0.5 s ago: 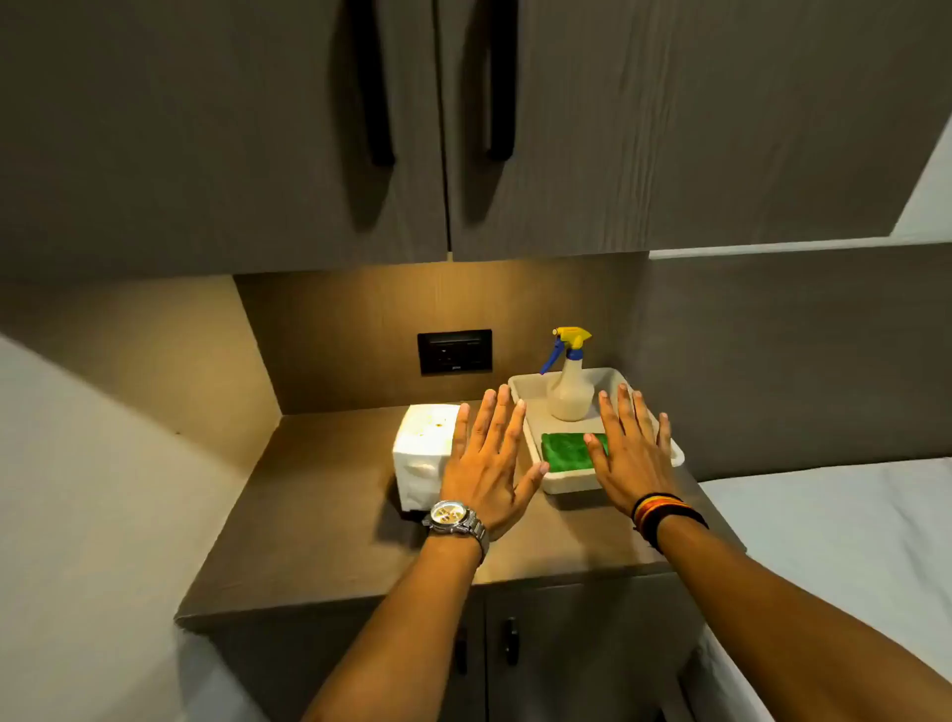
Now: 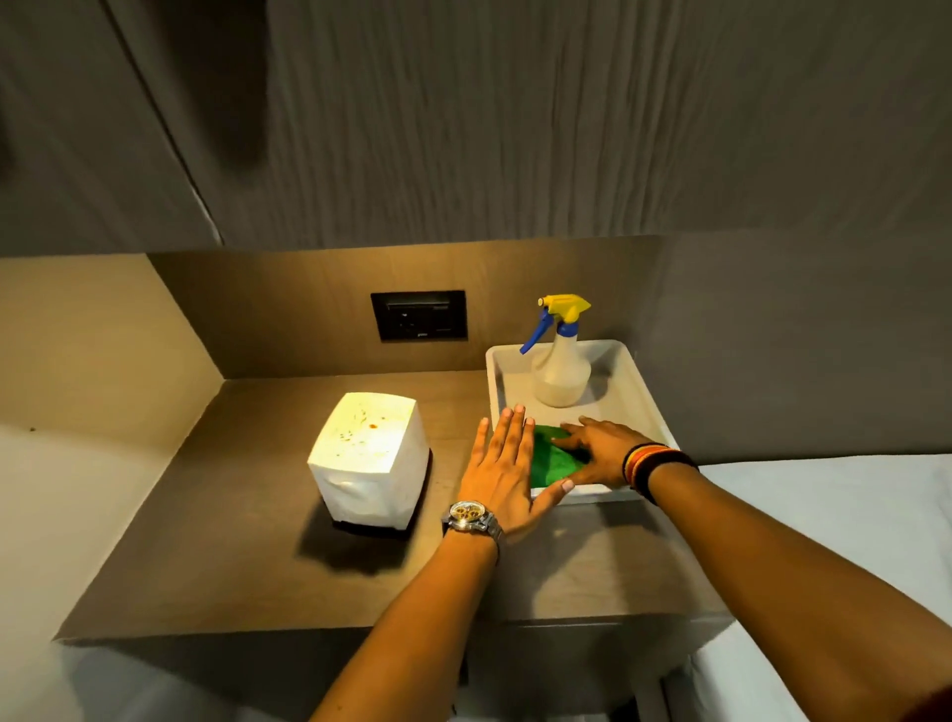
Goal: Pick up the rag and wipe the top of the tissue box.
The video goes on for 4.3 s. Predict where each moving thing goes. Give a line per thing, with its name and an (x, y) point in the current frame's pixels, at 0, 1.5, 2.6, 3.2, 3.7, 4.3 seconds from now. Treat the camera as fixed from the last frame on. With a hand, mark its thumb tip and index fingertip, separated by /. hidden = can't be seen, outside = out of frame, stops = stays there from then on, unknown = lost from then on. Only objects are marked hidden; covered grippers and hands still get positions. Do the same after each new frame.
green rag: (555, 456) (336, 448) (377, 423) (374, 419) stops
left hand: (567, 478)/(528, 415) (386, 525)/(320, 473) (452, 469)/(365, 420) (449, 480)/(351, 426) (449, 471)/(359, 430) (446, 470)/(360, 432)
right hand: (557, 480)/(553, 441) (345, 438)/(359, 399) (384, 430)/(387, 387) (389, 418)/(396, 380) (380, 423)/(380, 387) (380, 424)/(376, 388)

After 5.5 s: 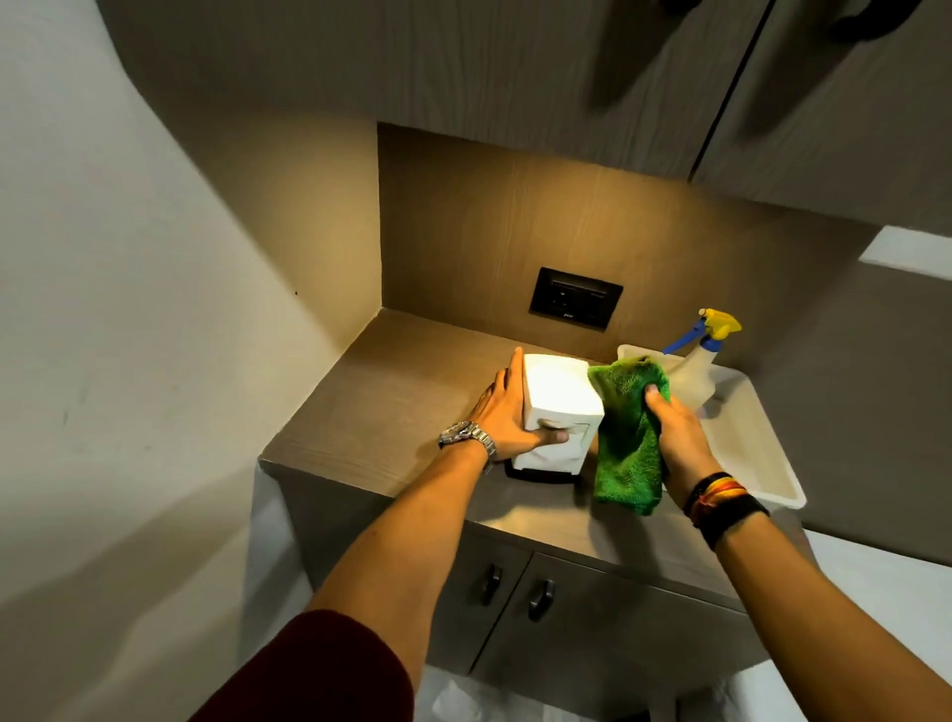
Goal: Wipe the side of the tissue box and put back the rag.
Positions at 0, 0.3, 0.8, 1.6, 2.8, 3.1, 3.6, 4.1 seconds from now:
green rag: (628, 435) (597, 427) (581, 460) (552, 450) (554, 429) (541, 452) (559, 449) (747, 402)
left hand: (566, 439)/(514, 346) (519, 444)/(491, 336) (551, 377)/(542, 351) (554, 381)/(551, 355) (550, 379)/(552, 354) (552, 380)/(556, 354) (548, 380)/(553, 354) (590, 371)/(585, 339)
right hand: (648, 387)/(628, 382) (628, 386)/(611, 381) (620, 421)/(602, 423) (573, 410)/(554, 402) (582, 389)/(559, 381) (573, 416)/(557, 416) (590, 407)/(569, 404) (746, 360)/(733, 356)

